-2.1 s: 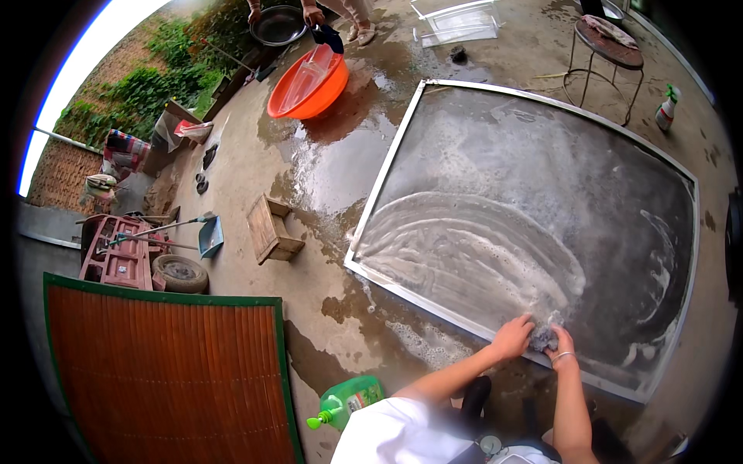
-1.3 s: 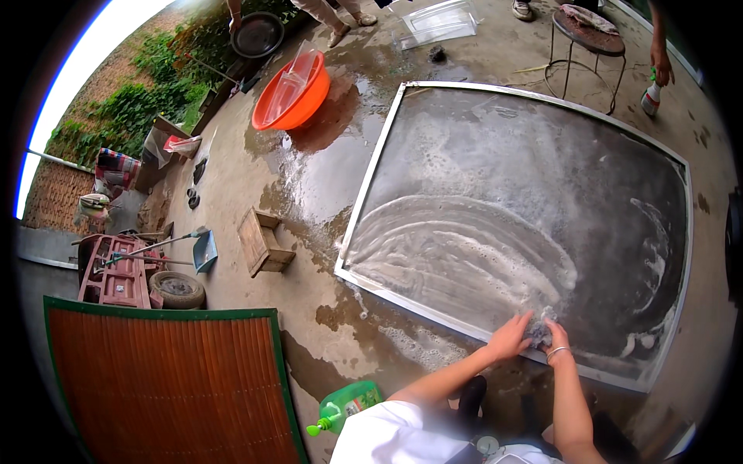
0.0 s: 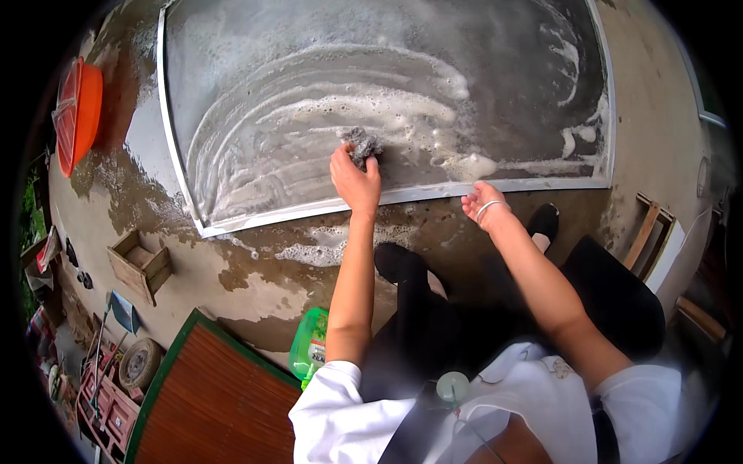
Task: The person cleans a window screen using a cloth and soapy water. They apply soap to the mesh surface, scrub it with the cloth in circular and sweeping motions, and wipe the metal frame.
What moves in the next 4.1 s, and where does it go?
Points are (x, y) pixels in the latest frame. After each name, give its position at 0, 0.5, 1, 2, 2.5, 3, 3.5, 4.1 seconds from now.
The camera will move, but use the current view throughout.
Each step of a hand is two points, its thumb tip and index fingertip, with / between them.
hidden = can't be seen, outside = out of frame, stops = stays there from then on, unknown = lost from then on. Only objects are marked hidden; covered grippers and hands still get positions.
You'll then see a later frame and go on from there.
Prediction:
gray scrubbing cloth: (362, 147) (407, 164) (416, 152) (474, 143) (497, 140) (522, 140) (539, 132) (537, 134)
metal-framed window screen: (389, 64) (388, 69) (400, 66) (407, 76) (408, 84) (407, 91) (400, 89) (400, 89)
left hand: (370, 155)/(352, 143) (406, 173)/(404, 150) (413, 159)/(413, 139) (473, 149)/(477, 128) (465, 194)/(465, 197) (495, 189)/(489, 180) (514, 205)/(512, 204) (541, 207)/(541, 205)
right hand: (475, 178)/(472, 185) (488, 179)/(485, 187) (507, 172)/(490, 170) (494, 186)/(482, 198) (527, 147)/(521, 119) (532, 143)/(524, 129) (543, 141)/(543, 122) (538, 141)/(538, 123)

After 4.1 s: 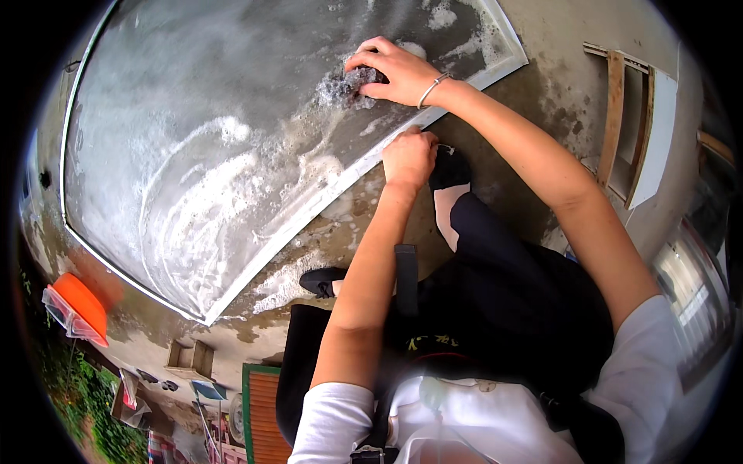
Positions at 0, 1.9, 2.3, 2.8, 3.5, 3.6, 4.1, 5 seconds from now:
gray scrubbing cloth: (352, 85) (342, 84) (345, 82) (339, 98) (434, 89) (496, 55) (398, 127) (433, 88)
left hand: (434, 145)/(435, 141) (319, 239)/(319, 235) (281, 272)/(271, 258) (300, 232)/(303, 225) (328, 194)/(336, 188) (332, 188)/(339, 182) (329, 185)/(332, 169) (333, 173)/(340, 156)
right hand: (366, 85)/(351, 66) (357, 82)/(345, 61) (361, 79)/(350, 58) (355, 99)/(332, 82) (457, 80)/(434, 73) (515, 54)/(496, 40) (419, 112)/(399, 114) (451, 85)/(436, 75)

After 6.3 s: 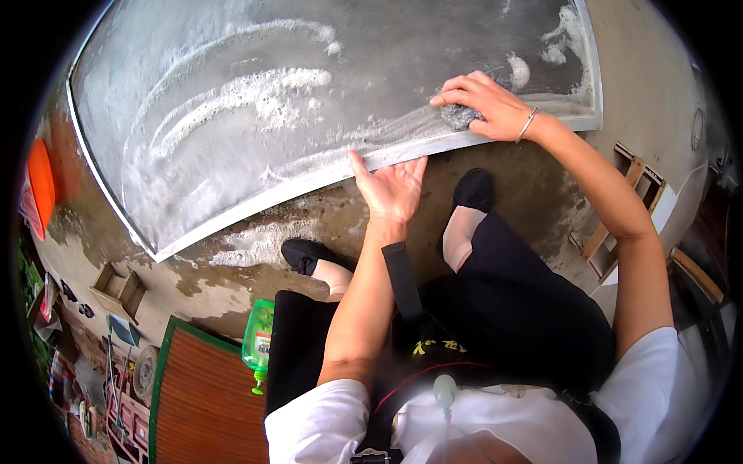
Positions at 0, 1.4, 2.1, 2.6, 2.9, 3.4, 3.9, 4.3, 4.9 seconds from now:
gray scrubbing cloth: (461, 113) (517, 132) (509, 133) (503, 133) (585, 129) (585, 99) (598, 109) (613, 107) (434, 112)
metal-framed window screen: (313, 58) (343, 26) (343, 19) (342, 22) (345, 22) (328, 30) (325, 31) (328, 28) (316, 41)
left hand: (348, 146)/(396, 128) (388, 129)/(408, 122) (378, 128)/(387, 129) (377, 128)/(386, 134) (383, 129)/(392, 130) (379, 129)/(392, 125) (362, 129)/(378, 126) (360, 127)/(373, 126) (349, 124)/(376, 122)
right hand: (478, 112)/(444, 100) (530, 97)/(517, 89) (574, 86)/(564, 70) (517, 101)/(507, 94) (601, 118)/(595, 112) (584, 97)/(588, 89) (607, 102)/(612, 97) (622, 97)/(629, 95) (445, 119)/(429, 111)

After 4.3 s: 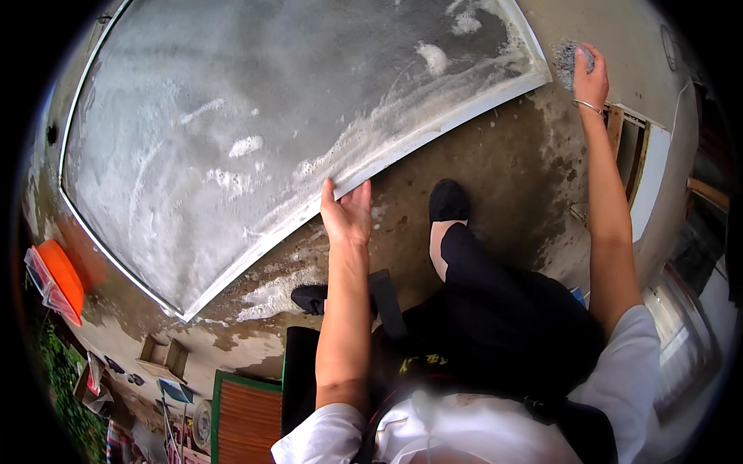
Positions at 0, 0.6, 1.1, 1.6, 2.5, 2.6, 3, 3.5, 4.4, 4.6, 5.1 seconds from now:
gray scrubbing cloth: (572, 61) (385, 140) (366, 146) (491, 20) outside outside (513, 26) (543, 82) (552, 107) (579, 108) (566, 128)
metal-framed window screen: (261, 99) (259, 111) (262, 106) (263, 95) (273, 93) (275, 95) (277, 96) (272, 95) stops
right hand: (578, 47)/(585, 41) (399, 141)/(379, 141) (379, 148)/(363, 147) (502, 27)/(490, 22) outside outside (522, 24)/(507, 15) (543, 80)/(536, 66) (555, 107)/(550, 96) (580, 99)/(577, 87) (559, 123)/(556, 115)

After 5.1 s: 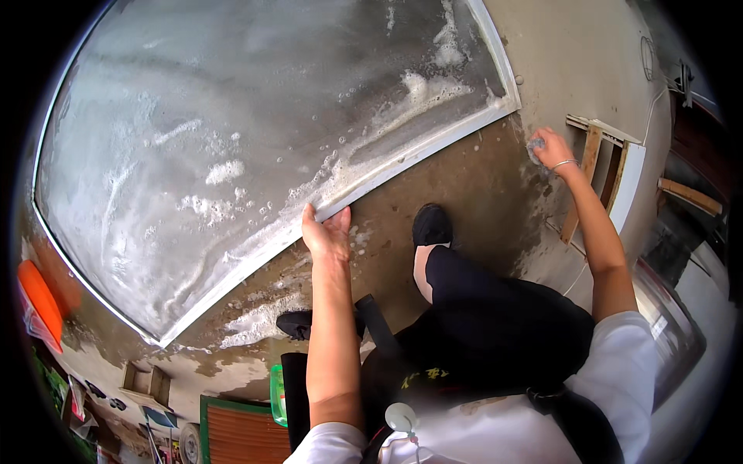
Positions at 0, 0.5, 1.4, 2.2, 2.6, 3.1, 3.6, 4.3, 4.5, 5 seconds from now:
gray scrubbing cloth: (535, 147) (484, 98) outside (358, 169) (337, 182) (413, 133) (272, 234) (241, 250) (328, 191) (338, 188)
metal-framed window screen: (244, 116) (236, 119) (240, 122) (231, 131) (228, 132) (221, 141) (212, 160) (212, 159) (207, 169) (212, 153)
left hand: (306, 200)/(321, 192) (306, 201)/(318, 192) (309, 202)/(319, 198) (283, 210)/(316, 193) (280, 217)/(320, 196) (276, 231)/(330, 195) (277, 242)/(320, 190) stops
right hand: (528, 142)/(526, 135) (482, 99)/(479, 83) outside (371, 171)/(354, 170) (350, 181)/(332, 181) (432, 131)/(410, 131) (276, 225)/(262, 235) (247, 242)/(236, 248) (339, 182)/(318, 191) (349, 182)/(326, 184)

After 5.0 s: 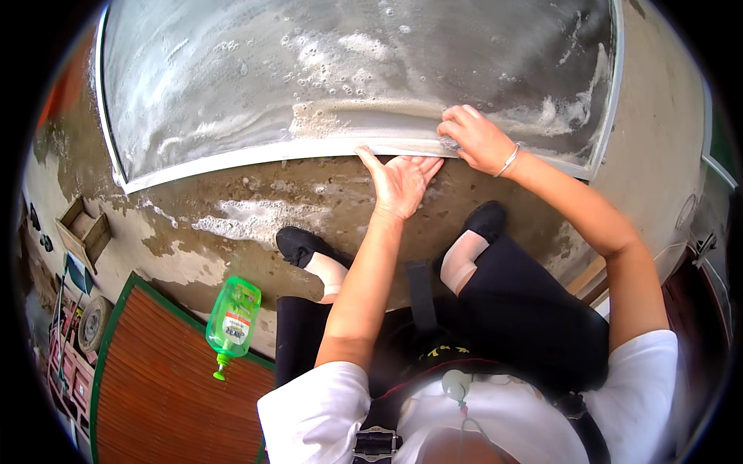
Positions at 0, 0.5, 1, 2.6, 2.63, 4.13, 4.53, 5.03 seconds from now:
gray scrubbing cloth: (449, 140) (567, 103) (415, 106) (269, 110) (268, 114) (245, 115) (178, 95) (419, 74)
metal-framed window screen: (360, 29) (389, 21) (394, 30) (342, 22) (341, 21) (320, 31) (326, 14) outside
left hand: (352, 147)/(426, 135) (361, 132)/(418, 130) (366, 133)/(411, 130) (271, 102)/(250, 84) (269, 107)/(248, 90) (249, 124)/(239, 113) (186, 102)/(175, 92) (395, 77)/(403, 67)
right hand: (459, 142)/(445, 129) (566, 107)/(571, 92) (424, 111)/(414, 96) (438, 147)/(436, 156) (443, 144)/(440, 154) (465, 127)/(464, 136) (463, 128)/(459, 136) (460, 132)/(453, 142)

